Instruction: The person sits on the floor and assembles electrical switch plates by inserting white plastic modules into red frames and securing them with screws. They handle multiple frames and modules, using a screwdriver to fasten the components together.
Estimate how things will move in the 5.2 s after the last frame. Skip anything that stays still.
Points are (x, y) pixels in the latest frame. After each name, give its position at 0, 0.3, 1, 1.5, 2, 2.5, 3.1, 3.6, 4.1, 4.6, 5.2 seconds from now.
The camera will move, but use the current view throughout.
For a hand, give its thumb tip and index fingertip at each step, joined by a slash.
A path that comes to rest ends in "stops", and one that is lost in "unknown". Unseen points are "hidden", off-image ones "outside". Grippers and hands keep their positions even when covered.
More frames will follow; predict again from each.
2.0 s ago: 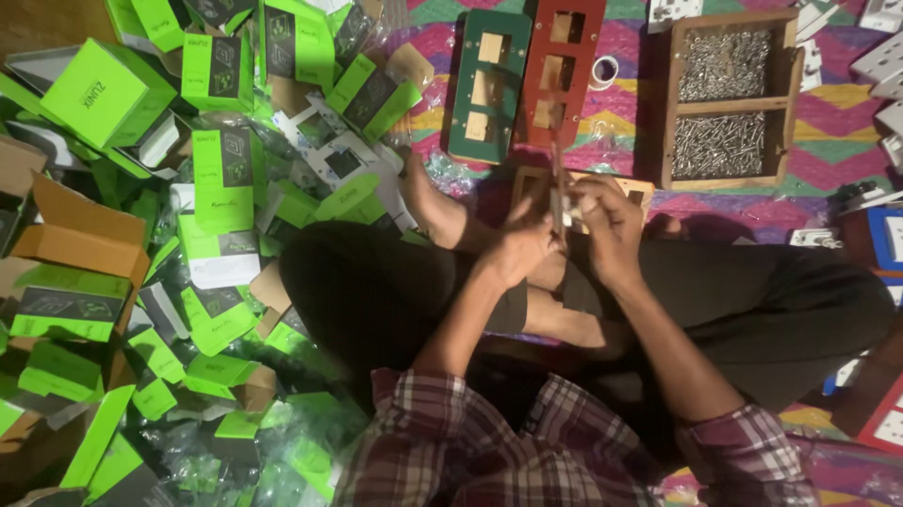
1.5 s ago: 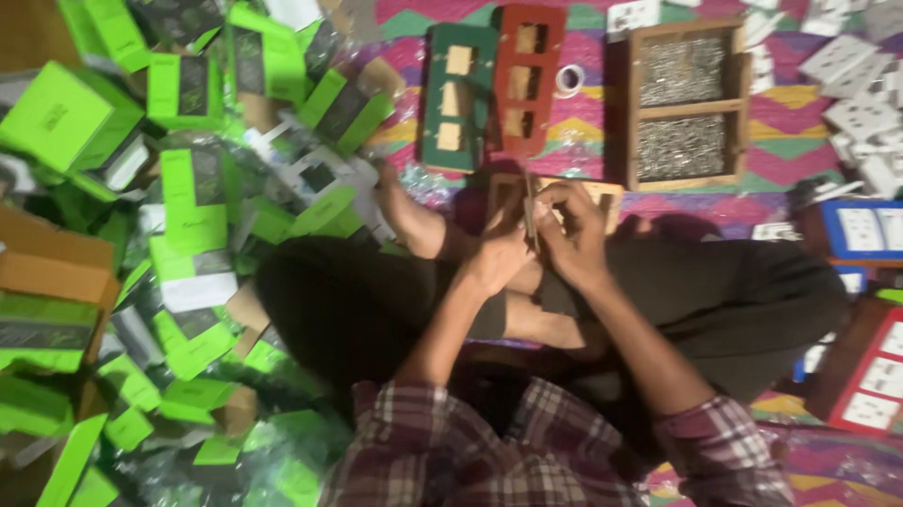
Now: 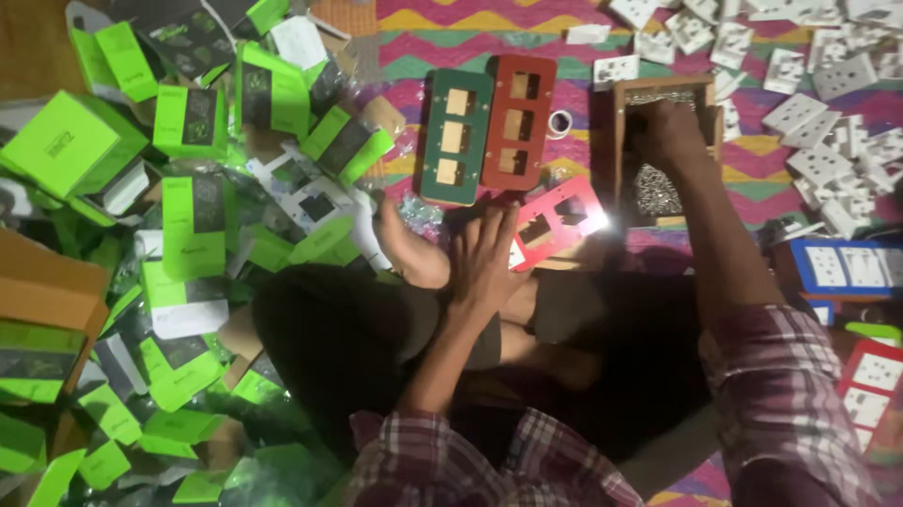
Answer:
red three-slot switch frame: (553, 225) (568, 228) (584, 233) (582, 245) (583, 252) (581, 218) (578, 254) (592, 284) (597, 284) (599, 290) (575, 282)
narrow white switch module: hidden hidden hidden hidden (597, 51) (577, 229) (550, 257) (561, 289) (566, 288) (568, 288) (552, 279)
square white socket module: (615, 70) (615, 70) (607, 80) (569, 86) stops
left hand: (530, 265)/(513, 204) (546, 278)/(525, 205) (564, 286)/(534, 205) (567, 298)/(531, 214) (564, 302)/(530, 221) (562, 272)/(523, 199) (548, 301)/(537, 210) (564, 329)/(555, 260) (564, 313)/(557, 266) (567, 312)/(559, 266) (553, 296)/(541, 255)
right hand: (614, 127)/(615, 113) (635, 116)/(644, 110) (610, 73)/(603, 51) (665, 36)/outside (594, 60)/(605, 38) (589, 248)/(590, 246) (635, 210)/(639, 223) (634, 192)/(649, 172) (669, 180)/(660, 172) (586, 284)/(582, 269) (548, 259)/(552, 248)

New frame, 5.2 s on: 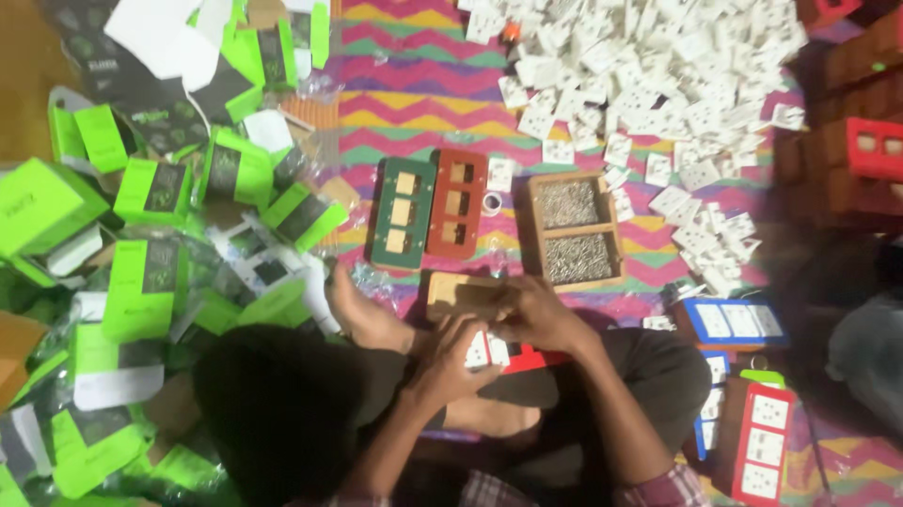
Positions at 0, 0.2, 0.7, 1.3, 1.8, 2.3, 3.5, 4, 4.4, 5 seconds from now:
red three-slot switch frame: (518, 352) (518, 350) (519, 348) (509, 315) (463, 279) (466, 279) (469, 277) (457, 275) stops
narrow white switch module: (497, 349) (494, 346) (498, 345) (485, 325) (463, 302) (465, 299) (467, 297) (459, 295) stops
left hand: (498, 366)/(486, 327) (494, 364)/(482, 326) (502, 391)/(486, 320) (492, 351)/(476, 306) (453, 315)/(465, 301) (451, 303)/(475, 304) (454, 304)/(477, 303) (442, 298)/(468, 297) (439, 299)/(469, 296) (435, 299)/(471, 301)
right hand: (492, 329)/(495, 319) (492, 330)/(495, 318) (498, 323)/(499, 311) (575, 198)/(568, 188) (566, 199)/(569, 198) (486, 311)/(482, 293) (487, 305)/(488, 294) (503, 316)/(488, 310) (497, 328)/(481, 293) (513, 308)/(487, 274)

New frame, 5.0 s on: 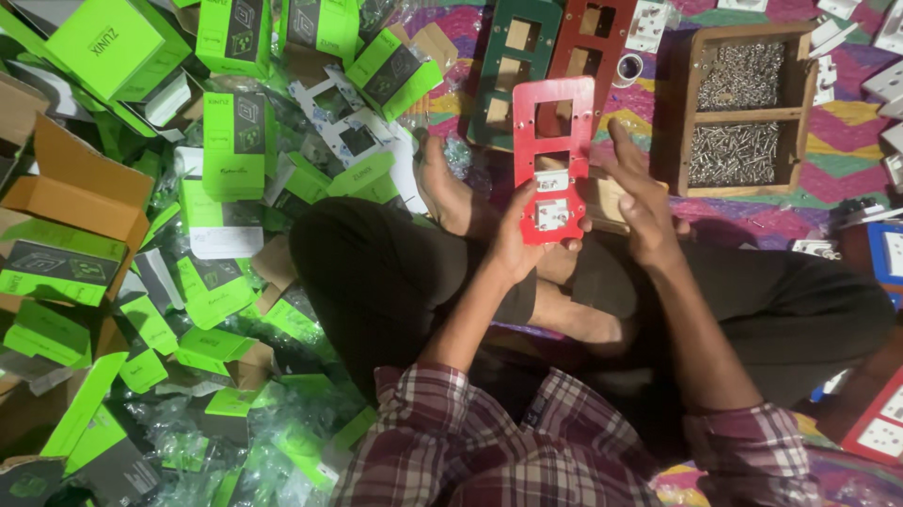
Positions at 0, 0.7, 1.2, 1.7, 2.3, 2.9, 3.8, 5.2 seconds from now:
red three-slot switch frame: (552, 156) (530, 160) (600, 192) (594, 185) (593, 184) (575, 154) (583, 197) (527, 148)
narrow white switch module: (552, 180) (531, 182) (574, 205) (573, 201) (571, 204) (554, 163) (571, 206) hidden
left hand: (527, 181)/(568, 187) (505, 186)/(534, 179) (571, 231)/(571, 182) (572, 220)/(574, 176) (566, 230)/(571, 183) (544, 194)/(553, 171) (536, 213)/(547, 200) (503, 178)/(513, 155)
right hand: (624, 199)/(595, 157) (561, 234)/(554, 175) (677, 158)/(680, 137) (669, 182)/(664, 189) (581, 224)/(585, 225) (600, 156)/(615, 129) (657, 92)/(657, 65) (529, 178)/(531, 168)

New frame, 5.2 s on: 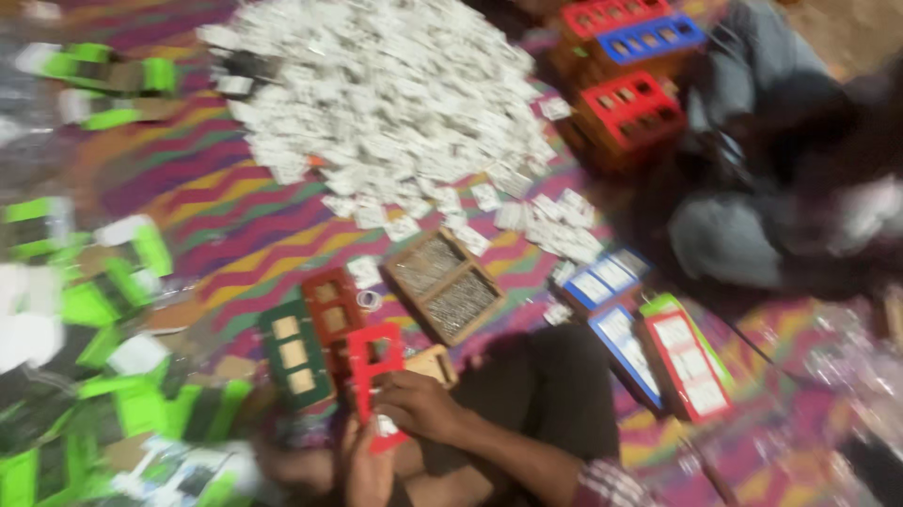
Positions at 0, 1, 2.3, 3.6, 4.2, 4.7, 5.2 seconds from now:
red three-slot switch frame: (378, 380) (377, 382) (385, 384) (399, 373) (425, 369) (406, 383) (417, 390)
left hand: (373, 417)/(372, 392) (304, 425)/(314, 378) (380, 430)/(367, 403) (406, 422)/(396, 400) (443, 420)/(425, 395) (429, 415)/(374, 388) (439, 428)/(384, 392)
right hand: (380, 409)/(375, 401) (374, 410)/(375, 407) (377, 413)/(376, 394) (400, 401)/(391, 381) (424, 383)/(424, 366) (481, 305)/(479, 293) (483, 323)/(485, 305)

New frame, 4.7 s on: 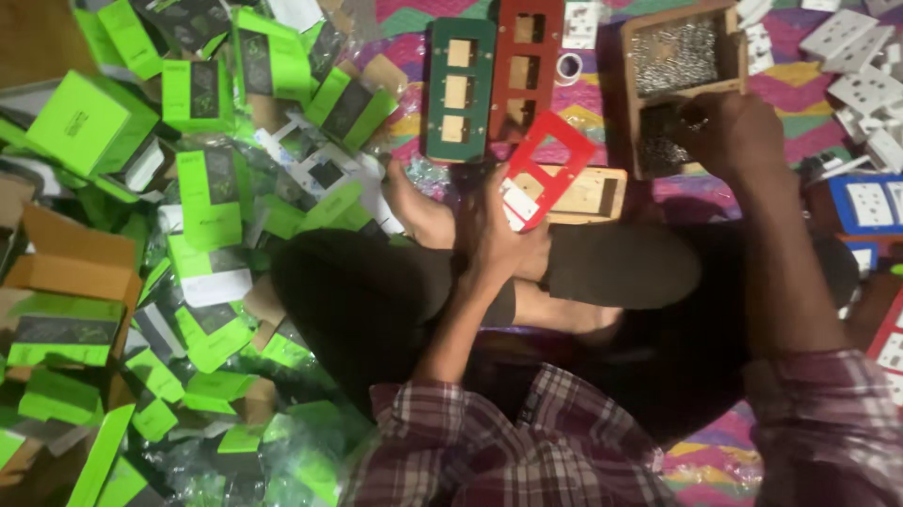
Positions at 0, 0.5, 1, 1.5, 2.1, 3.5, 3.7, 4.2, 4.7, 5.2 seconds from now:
red three-slot switch frame: (542, 172) (545, 184) (529, 190) (530, 192) (529, 195) (474, 185) (475, 188) (514, 189) (568, 220) (603, 287)
narrow white switch module: (521, 200) (524, 208) (509, 212) (508, 213) (507, 216) (456, 203) (457, 208) (491, 209) (536, 228) (566, 277)
white socket module: hidden hidden hidden hidden (812, 120) (848, 134) (848, 134) (848, 134) hidden hidden
left hand: (547, 215)/(508, 160) (545, 229)/(513, 169) (530, 232)/(502, 173) (527, 233)/(502, 173) (528, 237)/(502, 177) (478, 226)/(450, 171) (478, 230)/(452, 176) (515, 236)/(488, 172) (543, 272)/(541, 185) (581, 302)/(600, 224)
right hand: (667, 127)/(674, 110) (651, 148)/(665, 129) (767, 195)/(778, 159) (788, 132)/(794, 111) (807, 113)/(812, 113) (673, 176)/(713, 135) (689, 180)/(711, 146) (688, 188)/(703, 180) (796, 161)/(786, 166) (607, 268)/(603, 252)

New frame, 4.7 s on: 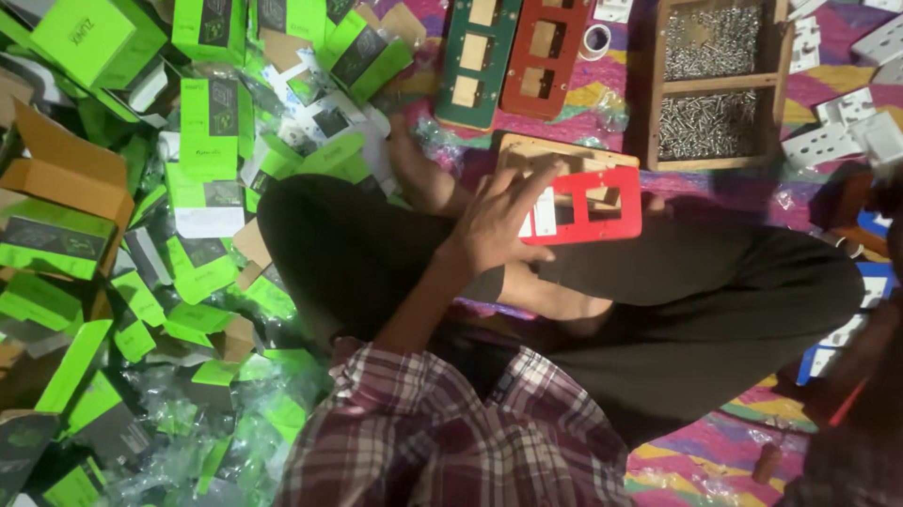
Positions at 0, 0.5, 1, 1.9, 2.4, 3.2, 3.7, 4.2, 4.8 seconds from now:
red three-slot switch frame: (578, 207) (603, 279) (586, 218) (607, 219) (608, 216) (607, 218) (605, 218) (607, 218) (574, 238)
narrow white switch module: (545, 211) (567, 264) (555, 224) (569, 230) (578, 230) (586, 235) (590, 239) (584, 224) (555, 232)
narrow white switch module: hidden (594, 271) (573, 220) (588, 224) (597, 224) (605, 230) (605, 226) (606, 220) hidden
left hand: (546, 257)/(556, 166) (579, 293)/(610, 213) (556, 267)/(573, 199) (582, 248)/(570, 197) (591, 251)/(576, 194) (597, 255)/(585, 195) (602, 257)/(590, 191) (600, 245)/(587, 191) (578, 244)/(557, 145)
right hand: (830, 177)/(818, 181) (611, 260)/(610, 245) (722, 126)/(733, 109) (645, 190)/(644, 183) (603, 216)/(599, 206) (604, 219)/(610, 206) (605, 226)/(609, 207) (619, 205)/(627, 195) (571, 225)/(569, 202)

